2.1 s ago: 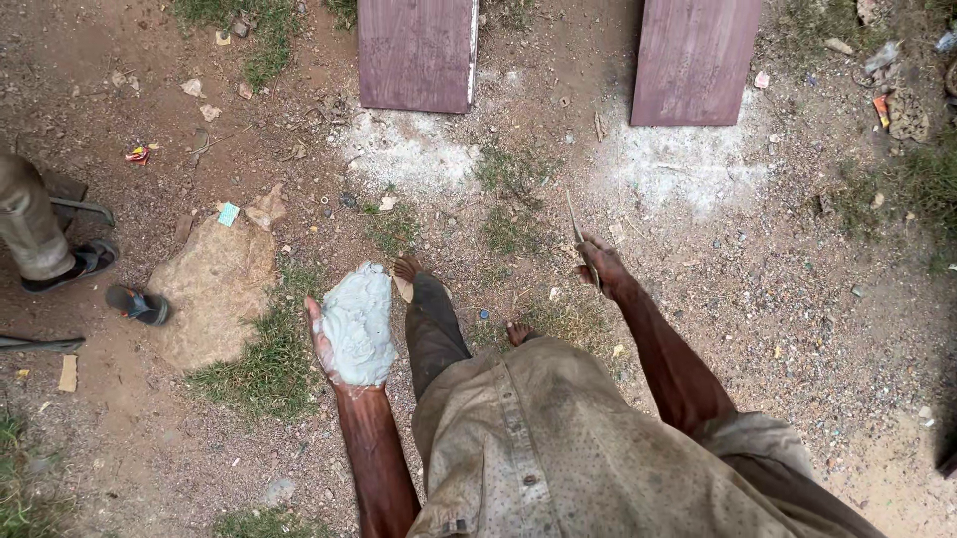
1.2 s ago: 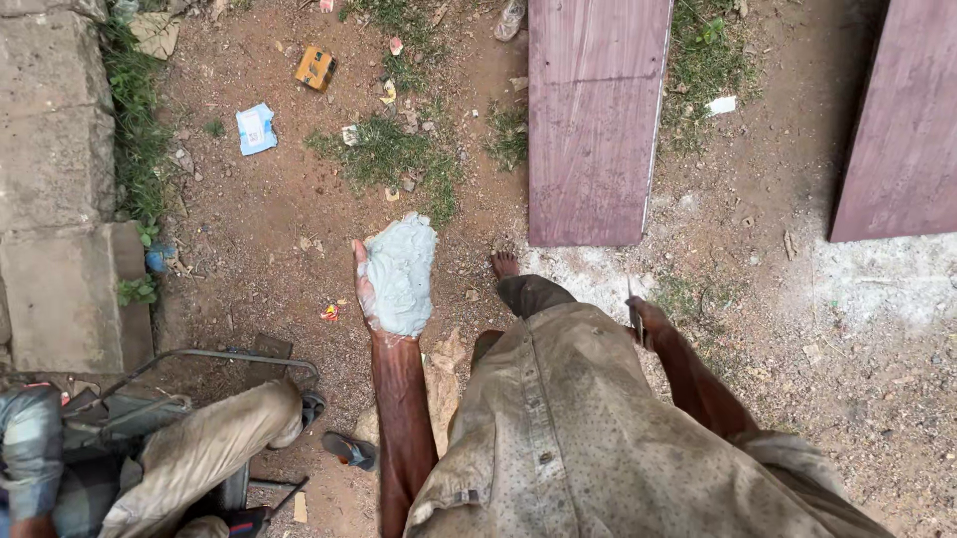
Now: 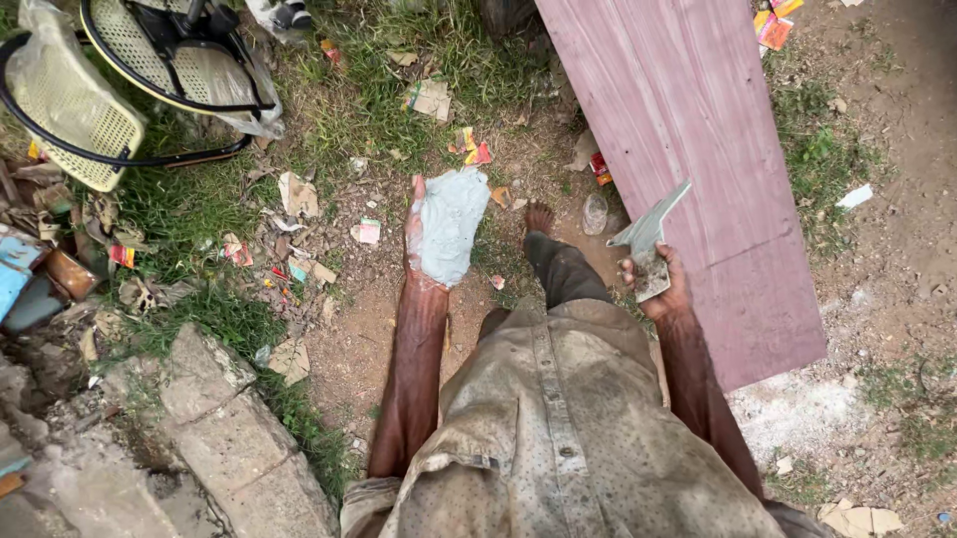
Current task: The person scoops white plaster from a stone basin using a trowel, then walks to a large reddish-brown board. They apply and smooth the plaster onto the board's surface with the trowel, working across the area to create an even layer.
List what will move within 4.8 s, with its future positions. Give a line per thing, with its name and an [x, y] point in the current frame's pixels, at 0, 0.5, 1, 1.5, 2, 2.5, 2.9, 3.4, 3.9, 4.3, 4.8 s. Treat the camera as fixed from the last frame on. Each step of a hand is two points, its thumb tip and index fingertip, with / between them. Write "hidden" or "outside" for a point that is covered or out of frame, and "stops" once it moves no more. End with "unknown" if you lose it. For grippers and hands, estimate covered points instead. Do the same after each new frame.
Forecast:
T-shaped plaster trowel: [646, 239] [564, 71] outside outside outside outside outside outside outside outside outside
lump of white plaster: [450, 224] [486, 22] outside outside outside outside outside outside outside outside outside
left hand: [412, 182]/[455, 169] outside outside outside outside outside outside outside outside outside outside
right hand: [660, 231]/[637, 234] [573, 88]/[570, 76] outside outside outside outside outside outside outside outside outside

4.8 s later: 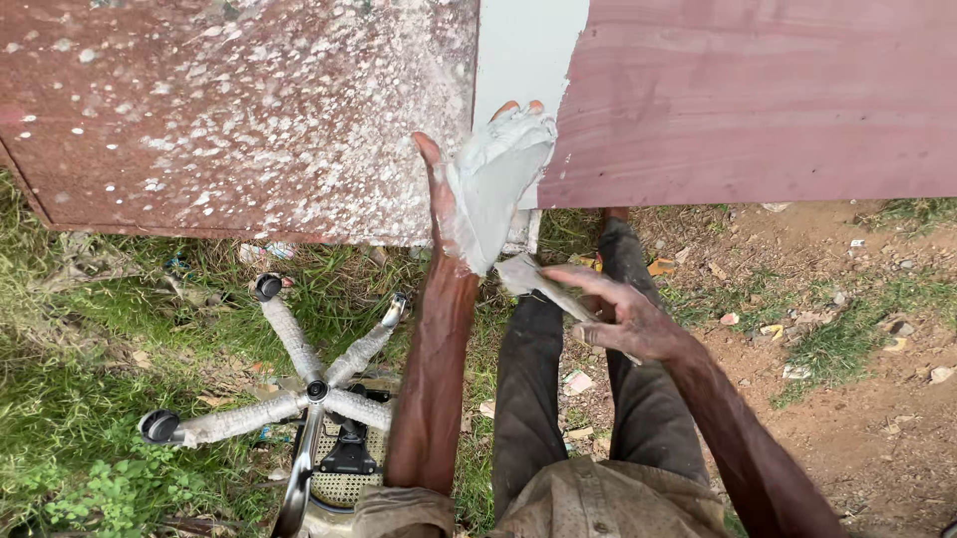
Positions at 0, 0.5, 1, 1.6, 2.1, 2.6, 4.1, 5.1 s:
T-shaped plaster trowel: [541, 287] outside [621, 4] [583, 166] [515, 242] [606, 258] [692, 186] [683, 14]
lump of white plaster: [496, 182] [495, 293] [504, 305] [458, 333] [419, 349] [502, 258] [614, 151] [575, 291]
left hand: [415, 139]/[515, 110] [444, 264]/[497, 238] [459, 278]/[511, 259] [409, 320]/[457, 288] [372, 346]/[418, 290] [454, 286]/[523, 203] [558, 100]/[619, 72] [533, 249]/[577, 233]
right hand: [579, 320]/[566, 258] [622, 23]/[639, 9] [604, 26]/outside [558, 214]/[597, 169] [499, 286]/[526, 248] [643, 321]/[601, 249] [697, 239]/[698, 173] [673, 25]/[687, 21]

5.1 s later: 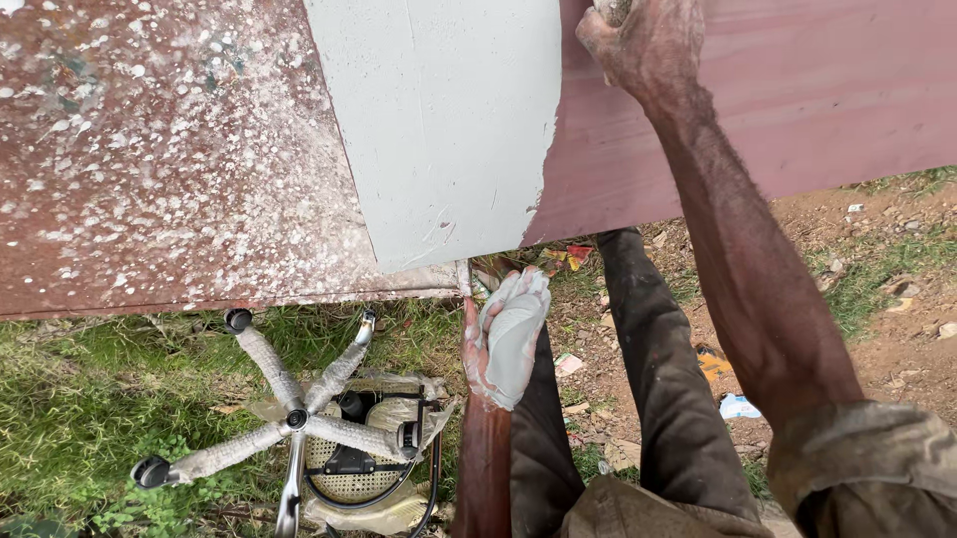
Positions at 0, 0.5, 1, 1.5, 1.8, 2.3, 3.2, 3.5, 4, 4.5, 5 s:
T-shaped plaster trowel: [610, 9] [611, 26] [580, 187] [531, 269] [586, 302] [715, 192] [685, 69] [678, 42] [606, 219] [548, 303] [571, 286]
lump of white plaster: [513, 341] [505, 335] [458, 367] [441, 352] [528, 299] [739, 136] hidden hidden hidden hidden [461, 287]
left hand: [465, 300]/[514, 273] [457, 297]/[509, 272] [407, 334]/[464, 304] [393, 321]/[443, 288] [488, 271]/[547, 237] [548, 221]/[582, 203] [557, 292]/[586, 274] [550, 294]/[581, 277] [492, 324]/[518, 304] [501, 248]/[535, 249] [379, 274]/[437, 211]
right hand: [599, 24]/[616, 16] [595, 55]/[620, 21] [552, 234]/[592, 190] [524, 310]/[545, 268] [597, 348]/[583, 287] [754, 263]/[680, 200] [661, 39]/outside [664, 89]/[701, 23] [576, 259]/[615, 220] [566, 358]/[565, 306] [593, 332]/[576, 273]

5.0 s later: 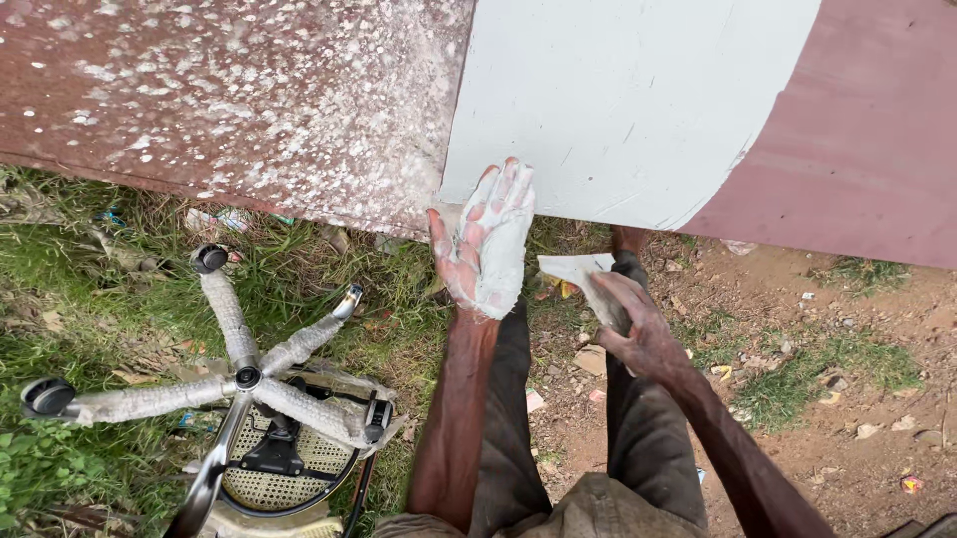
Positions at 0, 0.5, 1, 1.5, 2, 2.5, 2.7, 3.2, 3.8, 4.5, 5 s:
T-shaped plaster trowel: [591, 281] [576, 211] [596, 51] [574, 39] [553, 28] [486, 223] [480, 252] [579, 243] [768, 71] [690, 106] [604, 145]
lump of white plaster: [504, 247] [493, 244] [455, 257] [478, 373] [463, 369] [411, 388] [427, 318] [464, 235] [512, 226] [543, 299] [515, 234]
left hand: [433, 212]/[499, 172] [454, 194]/[494, 175] [408, 197]/[463, 180] [443, 333]/[486, 320] [428, 333]/[471, 316] [376, 346]/[418, 326] [393, 271]/[435, 253] [393, 195]/[452, 154] [439, 173]/[515, 143] [484, 260]/[536, 234] [437, 188]/[498, 149]
right hand: [602, 329]/[599, 268] [583, 254]/[590, 199] [593, 114]/[610, 63] outside [532, 56]/outside [462, 271]/[487, 226] [473, 316]/[494, 259] [591, 309]/[593, 242] [780, 143]/[800, 82] unknown

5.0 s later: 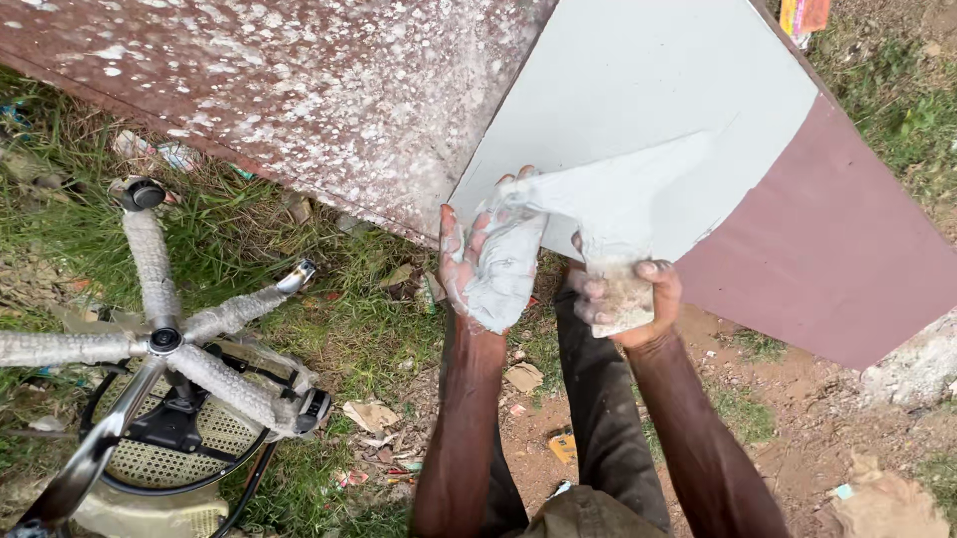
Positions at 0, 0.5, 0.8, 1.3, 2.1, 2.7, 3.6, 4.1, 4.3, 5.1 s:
T-shaped plaster trowel: [613, 217] [517, 247] [482, 250] [559, 220] [708, 163] [622, 7] [479, 278] [607, 335] [571, 316] [762, 365]
lump of white plaster: [505, 269] [447, 337] [439, 365] [453, 345] [493, 304] [470, 369] [403, 359] [506, 313] [563, 257] [756, 334]
left hand: [443, 208]/[506, 184] [389, 302]/[441, 273] [388, 339]/[433, 308] [404, 316]/[448, 280] [453, 249]/[507, 236] [437, 323]/[480, 313] [370, 312]/[413, 297] [487, 250]/[551, 247] [506, 222]/[565, 196] [692, 266]/[708, 266]
right hand: [644, 269]/[585, 234] [577, 273]/[539, 238] [545, 282]/[494, 244] outside [720, 206]/[718, 172] [610, 19]/[643, 5] [467, 307]/[487, 265] [595, 407]/[597, 328] [579, 388]/[597, 334] [830, 399]/[752, 359]

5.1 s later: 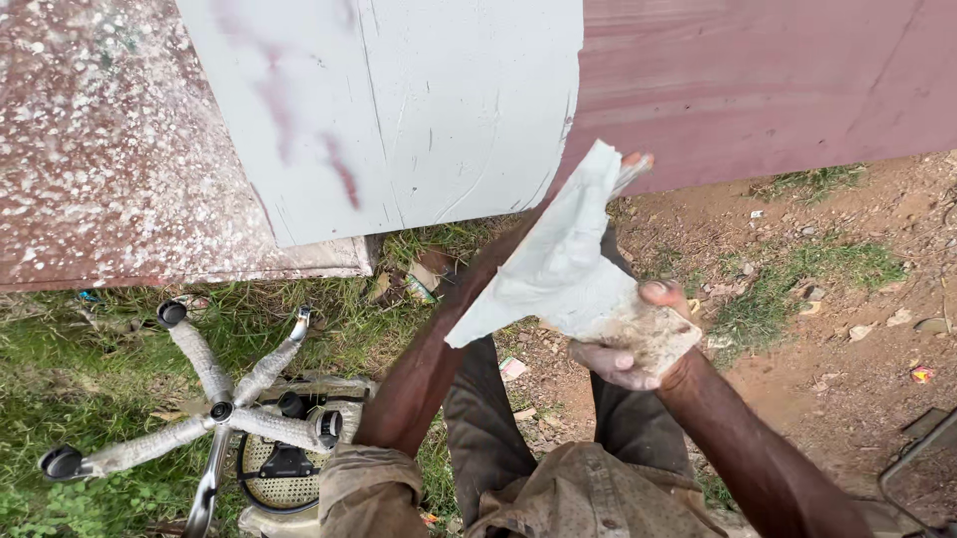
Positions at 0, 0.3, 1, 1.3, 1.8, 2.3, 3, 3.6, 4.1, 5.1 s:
T-shaped plaster trowel: [576, 276] [626, 60] [606, 24] [602, 42] [549, 219] [496, 269] outside outside [448, 64] [526, 267]
lump of white plaster: [556, 247] [604, 24] hidden hidden hidden hidden [418, 292] [427, 329] [423, 331] [438, 285]
left hand: [516, 189]/[573, 166] [450, 226]/[484, 211] [482, 271]/[513, 261] [482, 270]/[511, 257] [443, 299]/[470, 287] [471, 208]/[516, 202] [376, 263]/[417, 238] [391, 300]/[430, 280] [388, 301]/[427, 280] [400, 236]/[449, 215]
right hand: [662, 284]/[568, 274] [628, 115]/[636, 39] [586, 24]/[601, 48] [597, 98]/[625, 34] [520, 258]/[552, 222] [511, 329]/[508, 274] [434, 60]/outside outside [416, 29]/outside [542, 339]/[521, 268]

